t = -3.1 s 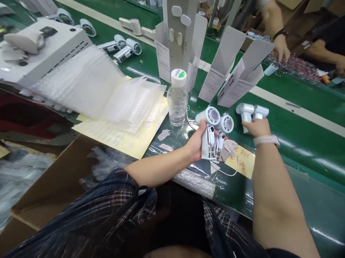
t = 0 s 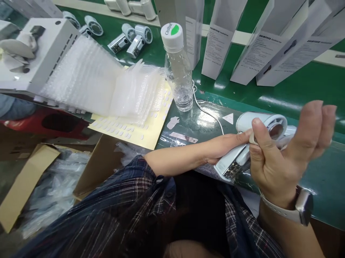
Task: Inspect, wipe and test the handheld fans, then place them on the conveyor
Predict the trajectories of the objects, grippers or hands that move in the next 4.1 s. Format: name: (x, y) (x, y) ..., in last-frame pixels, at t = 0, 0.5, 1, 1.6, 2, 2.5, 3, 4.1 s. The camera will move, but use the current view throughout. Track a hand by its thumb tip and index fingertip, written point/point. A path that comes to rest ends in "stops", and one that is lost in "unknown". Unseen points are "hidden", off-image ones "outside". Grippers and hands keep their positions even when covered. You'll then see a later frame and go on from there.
light blue handheld fan: (251, 140) (241, 129) (268, 151) (264, 142) (270, 155) (257, 149) (257, 149) (258, 155)
light blue handheld fan: (288, 136) (272, 143) (286, 120) (306, 179) (322, 189) (298, 175) (295, 174) (293, 178)
white wiping cloth: (256, 140) (235, 133) (222, 128) stops
left hand: (255, 128)/(253, 150) (224, 97)/(241, 146) (253, 185)/(250, 156) (274, 178)/(256, 145) (281, 197)/(269, 158) (265, 184)/(250, 151) (262, 183)/(250, 151) (269, 178)/(256, 155)

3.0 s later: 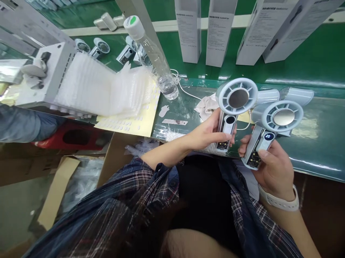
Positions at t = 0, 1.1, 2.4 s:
light blue handheld fan: (232, 112) (236, 118) (259, 121)
light blue handheld fan: (271, 128) (273, 134) (289, 140)
left hand: (237, 139)/(230, 118) (242, 133)/(238, 122) (255, 138)/(248, 128)
right hand: (256, 147)/(252, 137) (260, 144)/(254, 136) (289, 146)/(269, 140)

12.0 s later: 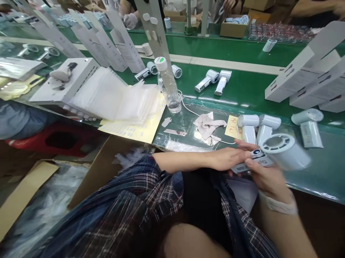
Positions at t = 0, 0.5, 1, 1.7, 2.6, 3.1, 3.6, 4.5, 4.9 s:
light blue handheld fan: (273, 154) (294, 140) (314, 127) (294, 128) (294, 128) (294, 128) (294, 128) (294, 128) hidden
light blue handheld fan: (207, 80) (207, 80) (207, 80) (224, 78) (214, 89) (190, 92) (199, 101) (187, 93) (176, 117)
light blue handheld fan: (223, 81) (223, 81) (223, 81) (223, 81) (229, 96) (222, 97) (228, 102) (213, 93) (200, 127)
white wiping cloth: (208, 127) (208, 127) (208, 127) (208, 127) (208, 127) (208, 127) (208, 127) (208, 127) (215, 121)
white charging cable: (189, 110) (189, 110) (189, 110) hidden (209, 148) (191, 127) (186, 116) stops
left hand: (257, 158)/(249, 168) (240, 143)/(234, 146) (244, 155)/(236, 151) (225, 88)/(220, 85) (209, 82)/(221, 94) (196, 100)/(214, 114) (197, 89)/(215, 113) (179, 85)/(207, 102) (180, 115)/(195, 135)

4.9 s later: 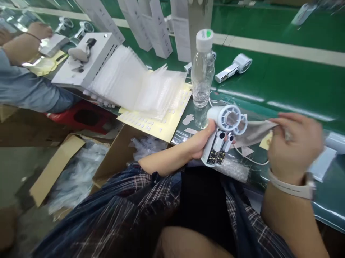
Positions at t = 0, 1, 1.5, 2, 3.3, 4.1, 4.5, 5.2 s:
light blue handheld fan: (222, 131) (231, 150) (259, 143) (275, 154) (253, 141) (215, 130) (217, 134) (230, 147)
light blue handheld fan: (233, 135) (249, 166) (308, 169) (308, 171) (279, 155) (233, 135) (229, 139) (259, 140)
white wiping cloth: (258, 132) (276, 123) (263, 155) (263, 155) (263, 155) (263, 155) (242, 136) (247, 151)
left hand: (212, 117)/(224, 143) (224, 123)/(229, 165) (249, 147)/(250, 146) (268, 187)/(260, 161) (254, 157)/(244, 139) (209, 126)/(217, 141) (209, 124)/(223, 145) (226, 135)/(234, 163)
right hand: (266, 125)/(257, 123) (273, 112)/(280, 99) (256, 180)/(275, 156) (280, 180)/(281, 164) (262, 160)/(254, 155) (237, 139)/(234, 137) (245, 136)/(246, 141) (237, 157)/(240, 150)

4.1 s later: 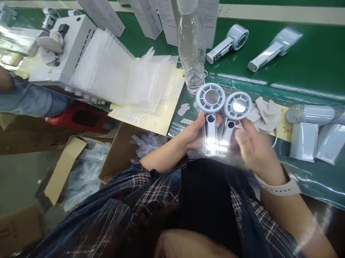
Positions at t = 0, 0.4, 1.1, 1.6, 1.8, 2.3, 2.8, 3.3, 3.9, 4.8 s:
light blue handheld fan: (211, 115) (220, 122) (236, 132) (226, 129) (218, 125) (238, 118) (323, 130) outside outside (334, 162)
light blue handheld fan: (233, 120) (230, 125) (265, 123) (249, 120) (237, 130) (274, 121) outside outside outside outside
white wiping cloth: (265, 114) (247, 121) (253, 136) (240, 136) (240, 127) (240, 112) (240, 98) stops
left hand: (205, 111)/(216, 128) (206, 111)/(223, 133) (226, 120)/(236, 151) (214, 110)/(229, 142) (198, 108)/(221, 143) (233, 123)/(250, 120) (313, 144)/(306, 135) outside outside/(342, 111) (341, 160)/outside
right hand: (239, 124)/(235, 122) (248, 120)/(248, 125) (239, 144)/(242, 135) (237, 134)/(238, 130) unknown

